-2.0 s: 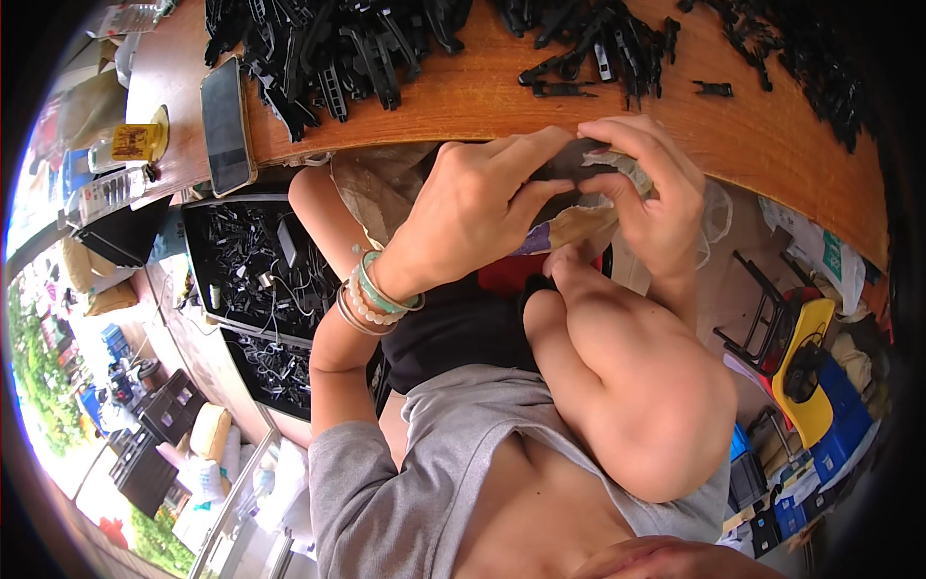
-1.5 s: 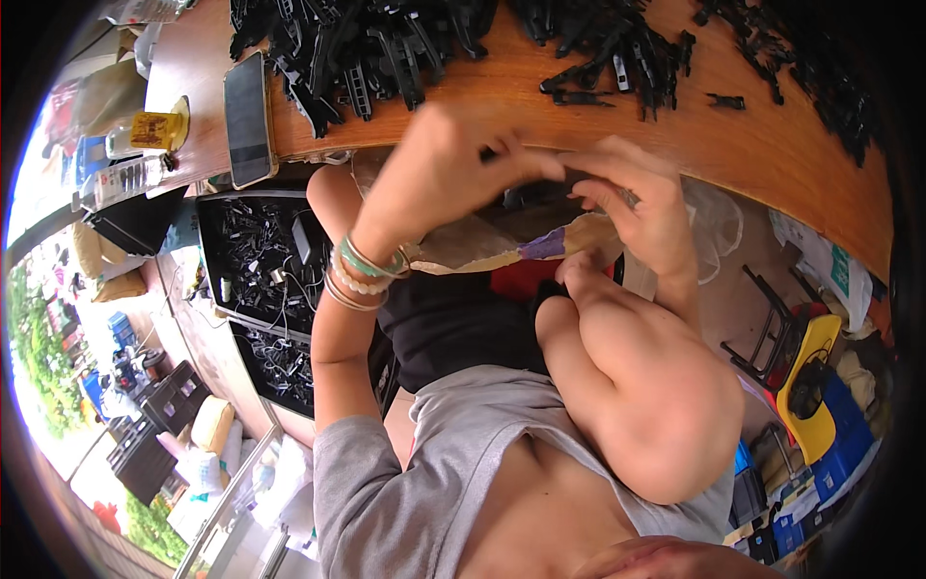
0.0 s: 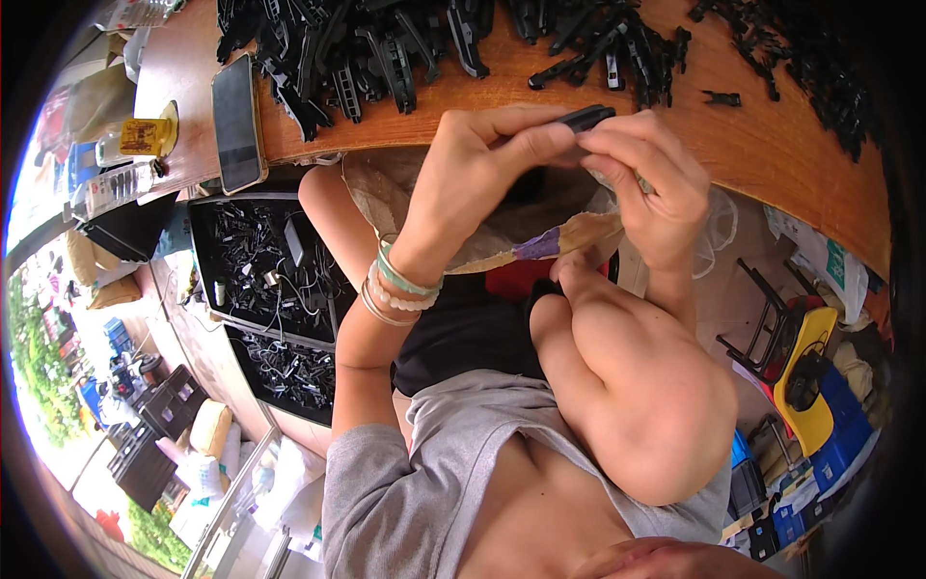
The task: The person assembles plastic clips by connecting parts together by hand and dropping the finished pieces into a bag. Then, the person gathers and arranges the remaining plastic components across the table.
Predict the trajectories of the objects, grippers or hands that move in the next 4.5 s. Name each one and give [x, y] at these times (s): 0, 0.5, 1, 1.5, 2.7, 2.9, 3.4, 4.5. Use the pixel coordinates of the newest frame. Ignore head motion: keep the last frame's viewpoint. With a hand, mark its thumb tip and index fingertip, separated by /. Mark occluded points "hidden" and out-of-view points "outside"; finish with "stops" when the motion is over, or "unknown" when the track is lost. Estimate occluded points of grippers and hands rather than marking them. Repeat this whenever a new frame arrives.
black plastic clip body: [567, 127] [570, 162] hidden hidden hidden hidden hidden hidden
black plastic clip body: [464, 43] [464, 43] [464, 43] [465, 41] [577, 132] [579, 137] [578, 142] hidden
small black clip lever: [590, 142] [599, 159] hidden hidden hidden hidden hidden hidden
small black clip lever: [551, 74] [551, 74] [551, 74] [636, 40] [636, 127] [617, 133] [613, 133] hidden
left hand: [557, 141]/[560, 120] [560, 182]/[567, 134] [499, 71]/[475, 64] [452, 31]/[451, 35] [566, 150]/[572, 106] [569, 157]/[575, 117] [567, 159]/[572, 119] [402, 98]/[425, 71]
right hand: [590, 153]/[584, 136] [590, 163]/[587, 125] [569, 117]/[563, 91] [628, 46]/[630, 21] [602, 131]/[610, 103] [595, 141]/[597, 108] [594, 142]/[598, 119] [722, 104]/[737, 79]

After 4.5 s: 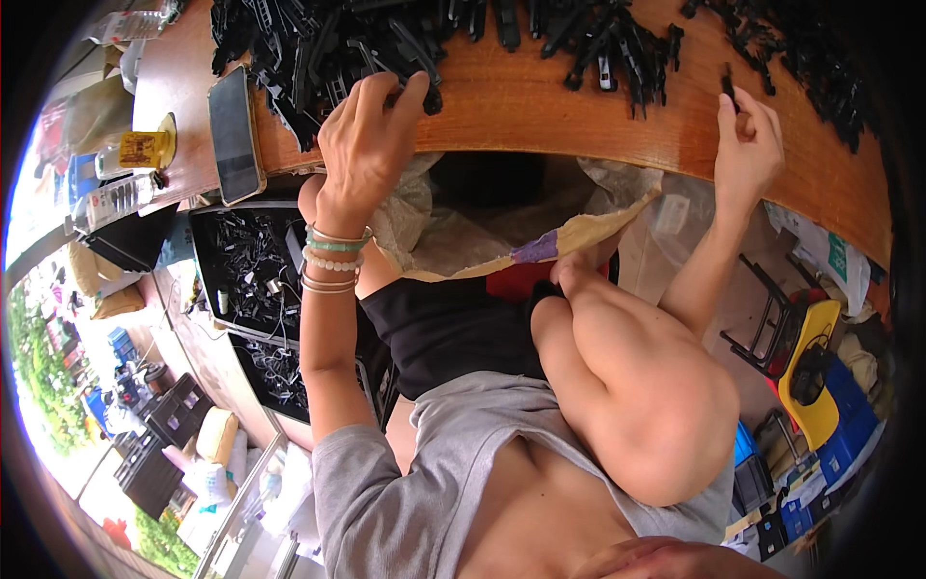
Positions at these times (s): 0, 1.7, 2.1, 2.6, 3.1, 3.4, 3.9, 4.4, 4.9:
black plastic clip body: [395, 87] [564, 163] [565, 159] hidden hidden hidden hidden hidden hidden
small black clip lever: [729, 90] [607, 176] [614, 159] hidden hidden hidden hidden hidden hidden
pile of black clip parts: [805, 56] [805, 56] [805, 56] [805, 56] [805, 56] [805, 56] [805, 56] hidden [781, 6]
left hand: [397, 105]/[419, 78] [566, 186]/[564, 141] [571, 182]/[568, 141] [690, 332]/[697, 303] [697, 478]/[681, 455] [711, 508]/[736, 504] [648, 132]/[666, 61] [638, 162]/[678, 125] [627, 175]/[642, 122]
right hand: [718, 101]/[732, 76] [587, 181]/[596, 119] [588, 167]/[600, 131] [621, 130]/[620, 95] [768, 9]/[774, 7] outside outside [845, 99]/[846, 92] [850, 101]/[848, 99]

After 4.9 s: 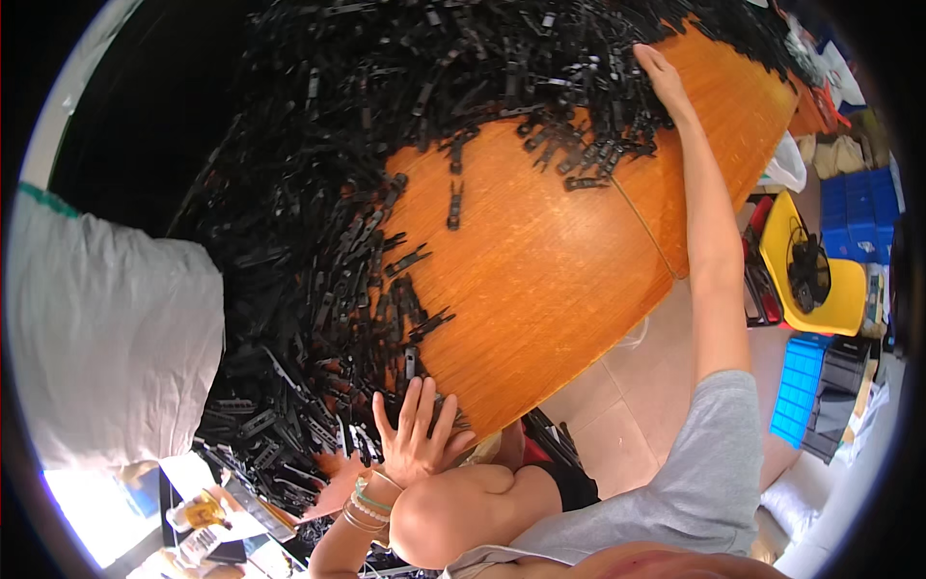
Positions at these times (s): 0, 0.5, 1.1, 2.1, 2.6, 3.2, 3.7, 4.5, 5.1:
pile of black clip parts: [499, 65] [484, 88] [480, 75] [478, 78] [483, 87] [495, 132] [505, 131] [437, 311] [412, 274]
left hand: [470, 434]/[451, 397] [494, 425]/[491, 384] [482, 415]/[488, 380] [483, 415]/[490, 378] [484, 420]/[491, 382] [553, 383]/[577, 339] [668, 282]/[683, 256] [609, 318]/[622, 294] [546, 390]/[553, 358]
right hand: [637, 49]/[636, 42] [610, 92]/[601, 83] [635, 55]/[635, 39] [583, 17]/[579, 12] [596, 7]/[580, 10] [592, 33]/[580, 30] [574, 57]/[573, 44] [513, 106]/[512, 72] [582, 88]/[569, 72]

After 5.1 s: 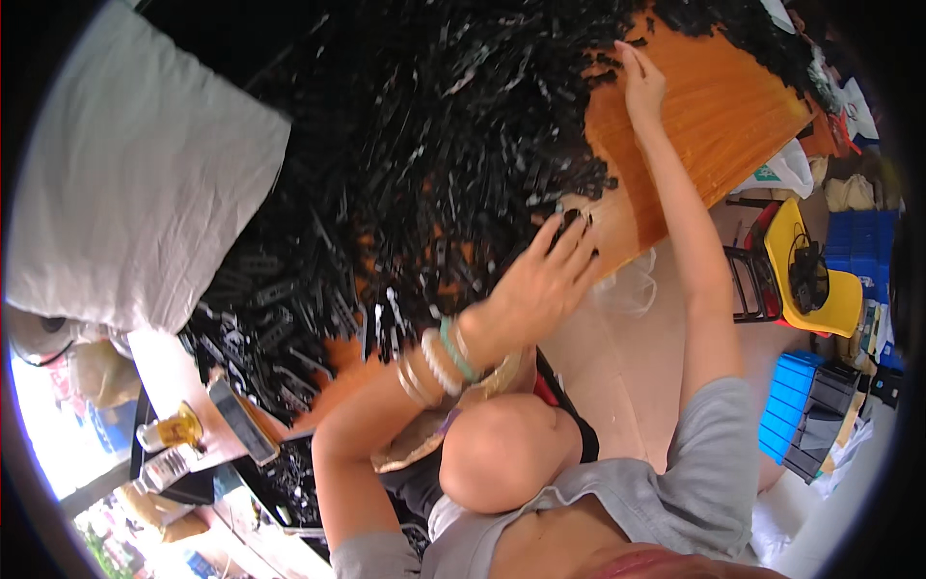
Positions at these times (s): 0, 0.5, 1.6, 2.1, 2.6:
pile of black clip parts: [485, 130] [481, 113] [484, 143] [458, 161] [450, 213]
left hand: [576, 293]/[586, 256] [544, 336]/[548, 279] [536, 289]/[536, 247] [529, 295]/[518, 261] [535, 315]/[531, 304]
right hand: [623, 47]/[613, 37] [669, 16]/[668, 13] [561, 23]/[569, 18] [543, 22]/[547, 17] [617, 199]/[619, 185]

